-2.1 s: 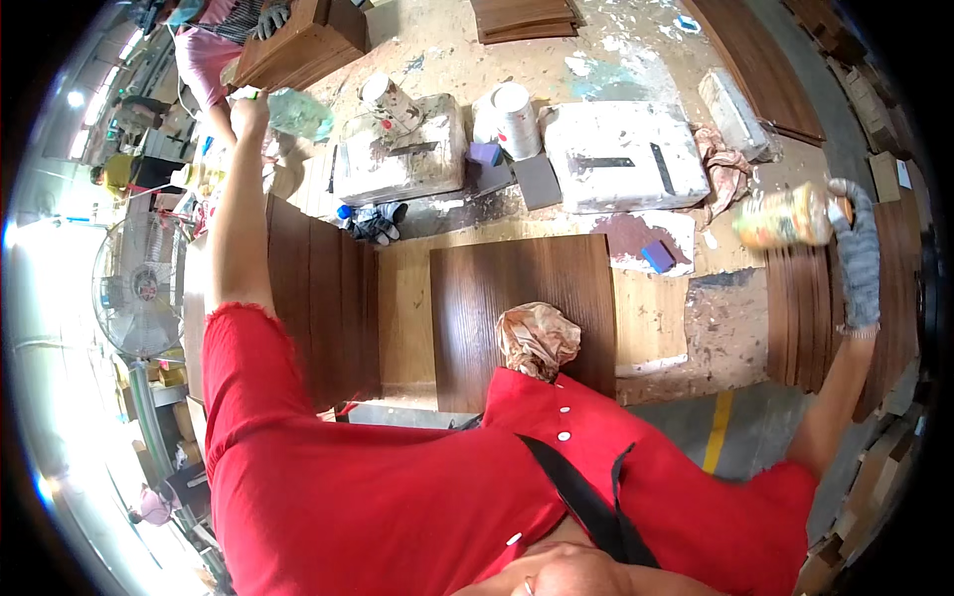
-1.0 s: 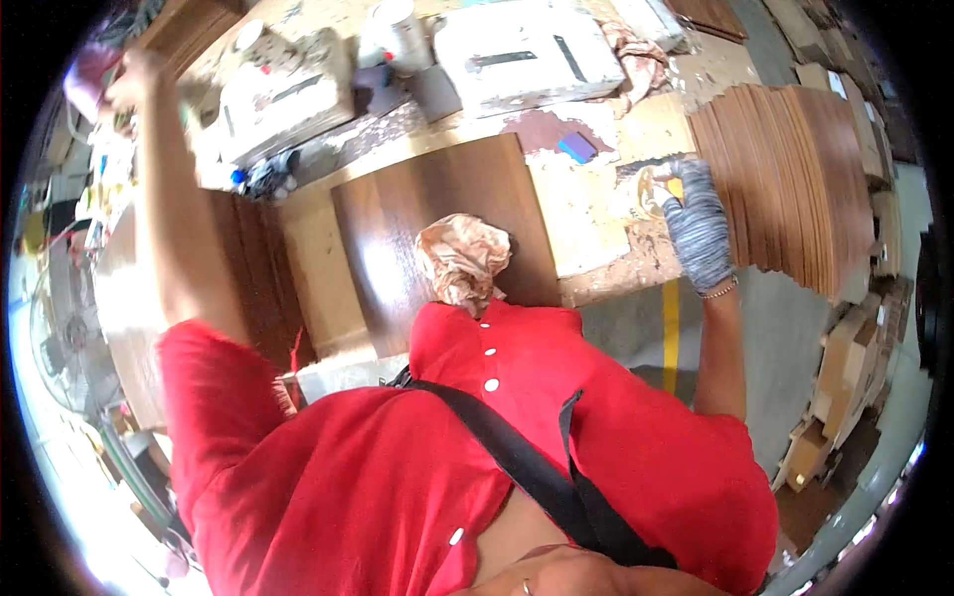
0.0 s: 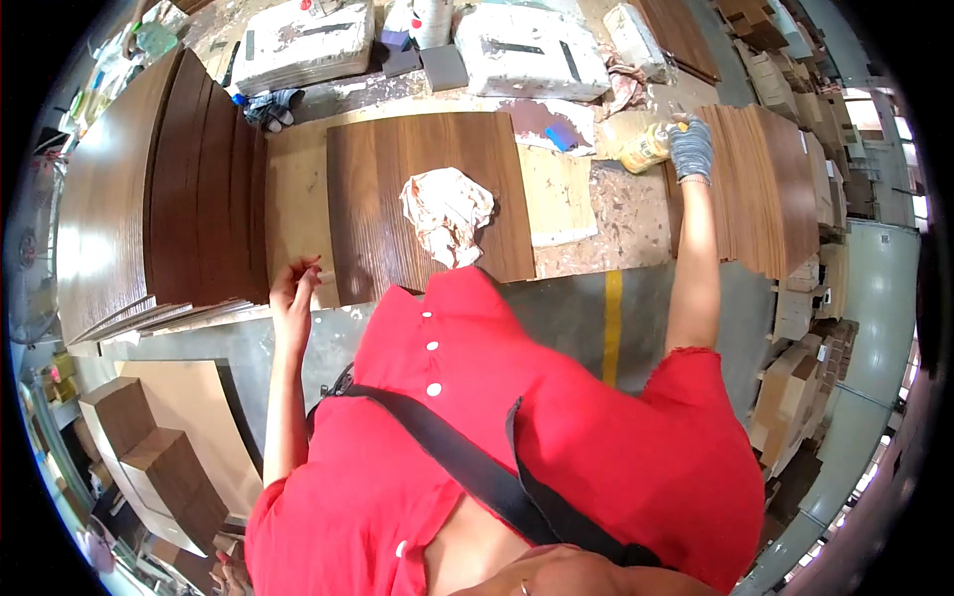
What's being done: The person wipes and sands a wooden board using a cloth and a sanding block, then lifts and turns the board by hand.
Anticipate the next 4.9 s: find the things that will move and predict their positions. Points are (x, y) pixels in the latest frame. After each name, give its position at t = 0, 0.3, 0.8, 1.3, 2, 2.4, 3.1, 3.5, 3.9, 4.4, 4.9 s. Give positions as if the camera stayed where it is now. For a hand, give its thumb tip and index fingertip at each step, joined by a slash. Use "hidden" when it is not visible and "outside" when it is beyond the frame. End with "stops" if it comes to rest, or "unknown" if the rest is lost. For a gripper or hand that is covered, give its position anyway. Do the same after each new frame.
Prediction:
plastic bottle with yellow label and orange cap: (650, 146) (640, 123) stops
blue and purple sanding block: (562, 136) (562, 136) (552, 134) (492, 103) (349, 121) (366, 120) (453, 107) (476, 110) (512, 106) (333, 121) (334, 188)
left hand: (305, 272)/(311, 261) (333, 251)/(338, 239) (369, 264)/(367, 236) (451, 237)/(442, 198) (439, 235)/(429, 202) stops
right hand: (670, 124)/(675, 117) (668, 102)/(674, 95) (538, 137)/(548, 115) (493, 108)/(493, 101) (344, 122)/(350, 109) (360, 122)/(367, 112) (446, 105)/(452, 103) (465, 108)/(473, 105) (508, 104)/(510, 97) (331, 124)/(333, 102) (339, 190)/(330, 173)

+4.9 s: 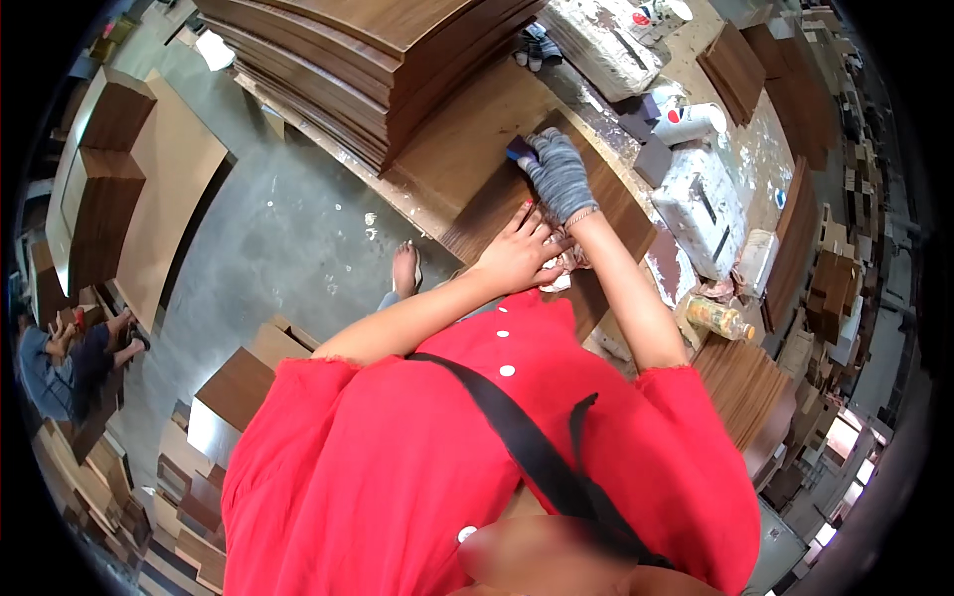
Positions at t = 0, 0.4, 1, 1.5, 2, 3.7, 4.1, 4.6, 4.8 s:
crumpled stained white cloth: (560, 256) (560, 256) (560, 256) (560, 256) (551, 200) (557, 211) stops
blue and purple sanding block: (520, 152) (443, 236) (465, 207) (552, 109) (539, 219) (496, 299) (556, 350) (572, 358) (531, 325)
left hand: (561, 271)/(567, 240) (566, 267)/(576, 238) (561, 266)/(574, 237) (565, 268)/(571, 239) (532, 224)/(552, 208) (528, 216)/(553, 198) (522, 210)/(552, 196) stops
right hand: (522, 157)/(528, 139) (449, 251)/(443, 219) (467, 217)/(464, 190) (553, 112)/(563, 99) (530, 240)/(560, 207) (486, 304)/(507, 294) (543, 345)/(567, 349) (561, 353)/(582, 360) (517, 324)/(543, 326)

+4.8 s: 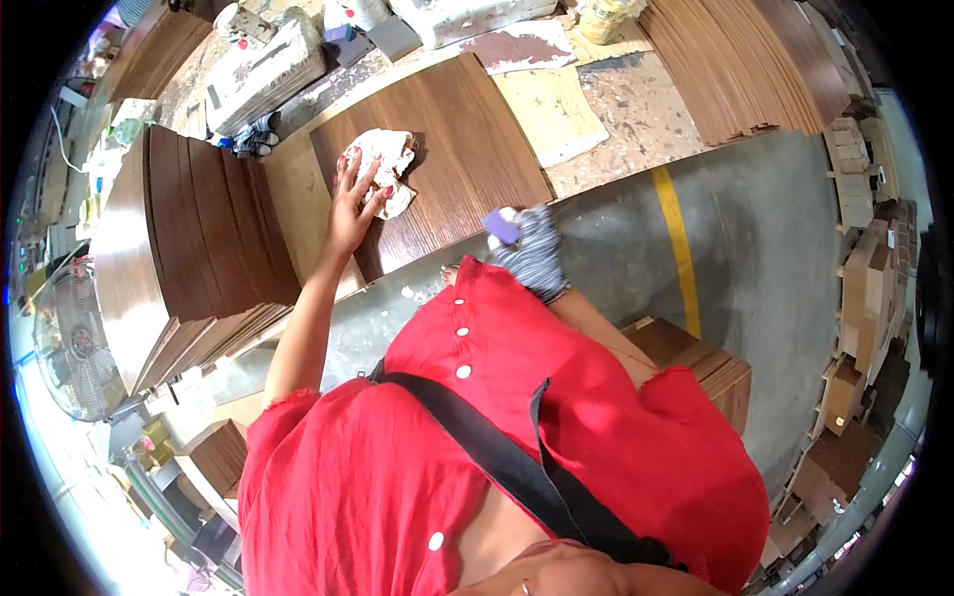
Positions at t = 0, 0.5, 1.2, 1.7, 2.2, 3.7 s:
crumpled stained white cloth: (382, 168) (382, 168) (436, 175) (416, 230) (509, 191) (464, 95)
blue and purple sanding block: (501, 228) (591, 161) (530, 47) stops
left hand: (383, 191)/(378, 161) (387, 191)/(379, 162) (378, 189)/(367, 161) (380, 198)/(368, 169) (380, 197)/(367, 169) (357, 204)/(325, 192)
right hand: (496, 240)/(507, 217) (589, 173)/(604, 151) (444, 191)/(424, 164) (422, 266)/(403, 231) (506, 225)/(504, 190) (460, 119)/(461, 93)

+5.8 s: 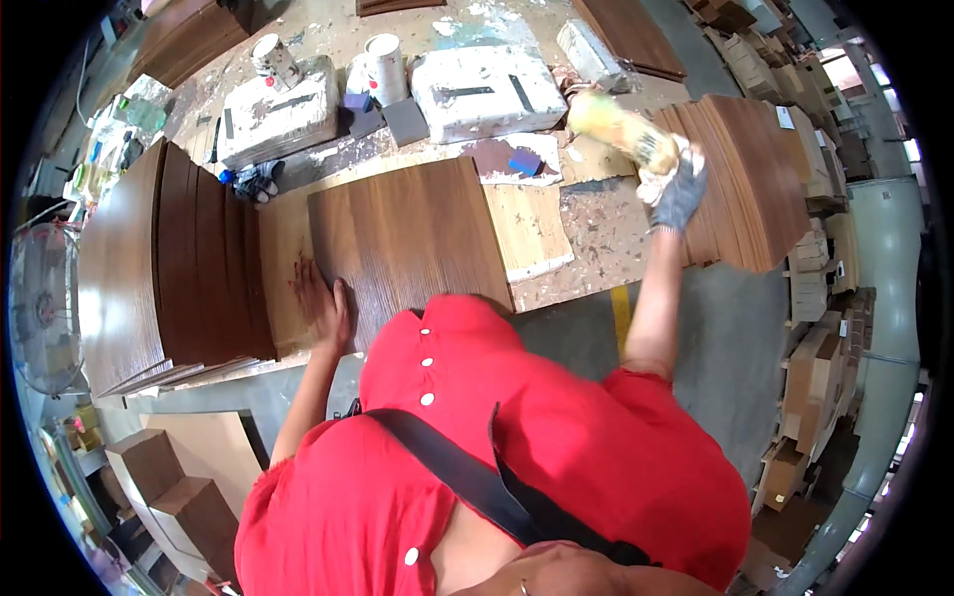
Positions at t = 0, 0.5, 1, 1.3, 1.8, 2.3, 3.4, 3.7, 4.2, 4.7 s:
plastic bottle with yellow label and orange cap: (620, 130) (603, 147) stops
crumpled stained white cloth: (666, 170) (628, 116) (407, 253) (467, 194) (469, 199) (476, 221) (386, 226) (383, 316) (482, 295) (523, 292)
left hand: (337, 281)/(310, 262) (341, 279)/(310, 260) (364, 302)/(337, 276) (361, 305)/(337, 279) (362, 305)/(338, 280) (355, 307)/(320, 290) (309, 347)/(333, 363) (339, 342)/(314, 317) (346, 349)/(368, 309) (368, 357)/(370, 322)
right hand: (662, 145)/(657, 136) (623, 106)/(635, 106) (392, 275)/(387, 252) (445, 220)/(441, 198) (453, 223)/(449, 207) (463, 252)/(455, 224) (379, 265)/(365, 234) (386, 361)/(364, 331) (466, 320)/(459, 295) (535, 288)/(530, 279)

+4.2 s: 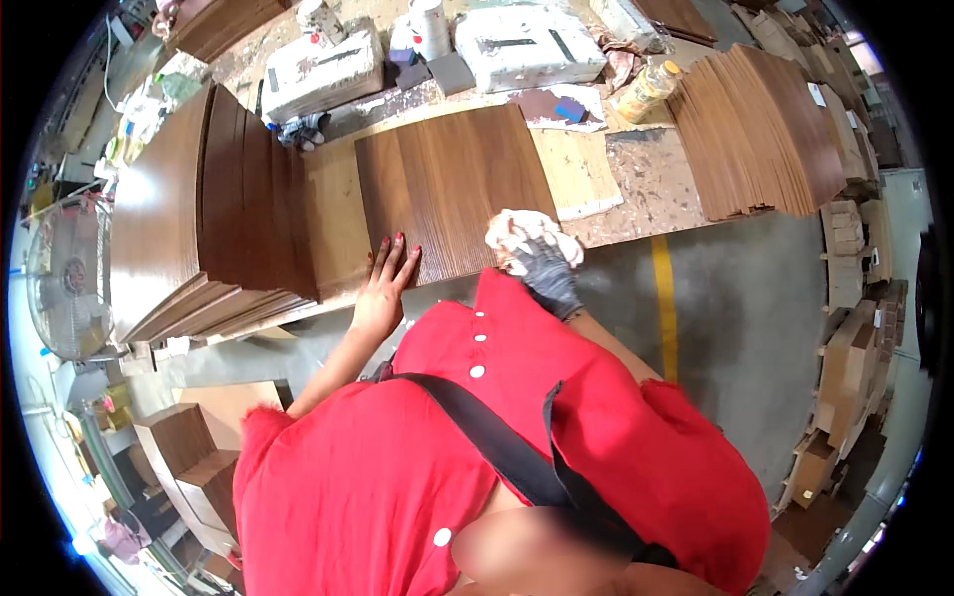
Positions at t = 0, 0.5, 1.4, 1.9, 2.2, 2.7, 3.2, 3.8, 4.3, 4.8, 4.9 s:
crumpled stained white cloth: (531, 238) (572, 236) (537, 96) (553, 110) (556, 163) (566, 136) (500, 149) (380, 162) (401, 185) (414, 239) (396, 258)
brown wooden board: (458, 191) (458, 191) (422, 98) (426, 103) (452, 179) (463, 189) stops
left hand: (392, 292)/(416, 249) (415, 299)/(418, 262) (324, 134)/(314, 119) (354, 141)/(330, 144) (398, 187)/(374, 195) (399, 198)/(374, 201) (395, 227)/(363, 215) (410, 285)/(421, 302) (407, 303)/(418, 296) (362, 284)/(377, 283) (358, 273)/(372, 269)
right hand: (515, 265)/(508, 239) (584, 231)/(578, 223) (562, 68)/(553, 58) (567, 72)/(559, 58) (550, 124)/(542, 124) (564, 129)/(564, 119) (508, 173)/(498, 141) (391, 174)/(380, 158) (420, 208)/(401, 196) (426, 263)/(414, 243) (409, 282)/(395, 261)

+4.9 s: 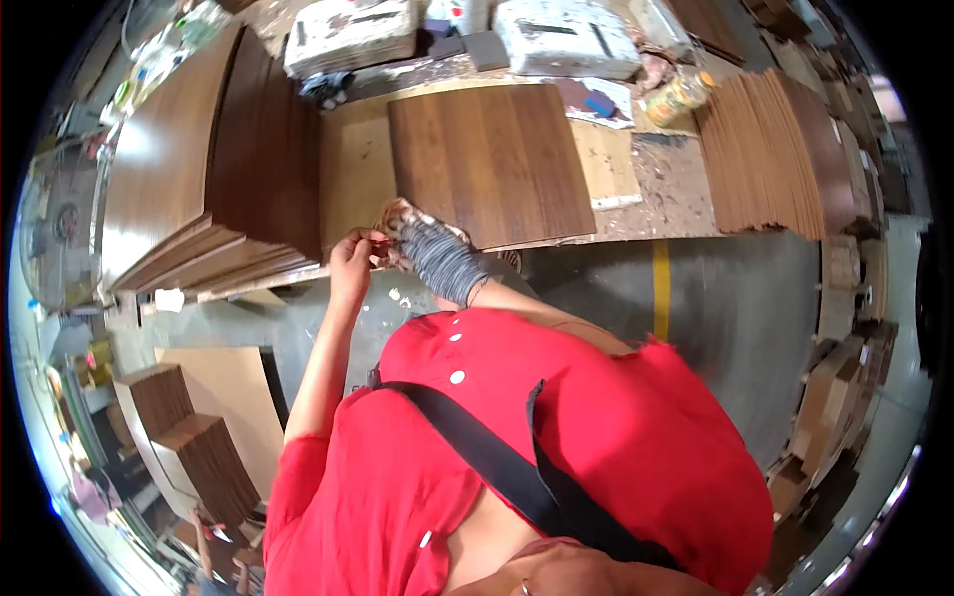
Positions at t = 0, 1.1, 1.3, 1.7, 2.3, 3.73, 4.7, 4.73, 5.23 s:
crumpled stained white cloth: (407, 229) (511, 168) (549, 91) (590, 230) (475, 101) (461, 166) (445, 171) stops
blue and purple sanding block: (599, 103) (599, 103) (599, 103) (599, 103) (599, 103) (593, 100) (563, 110) (565, 115) (577, 159)
left hand: (366, 241)/(381, 239) (442, 188)/(436, 159) (449, 184)/(445, 159) (440, 181)/(414, 155) (458, 282)/(419, 246) (454, 186)/(448, 161) (443, 192)/(434, 160) stops
right hand: (418, 256)/(406, 233) (504, 169)/(499, 164) (530, 96)/(527, 88) (595, 245)/(581, 228) (476, 92)/(463, 82) (585, 97)/(590, 85) (560, 107)/(564, 104) (560, 111)/(565, 107) (572, 157)/(576, 154)

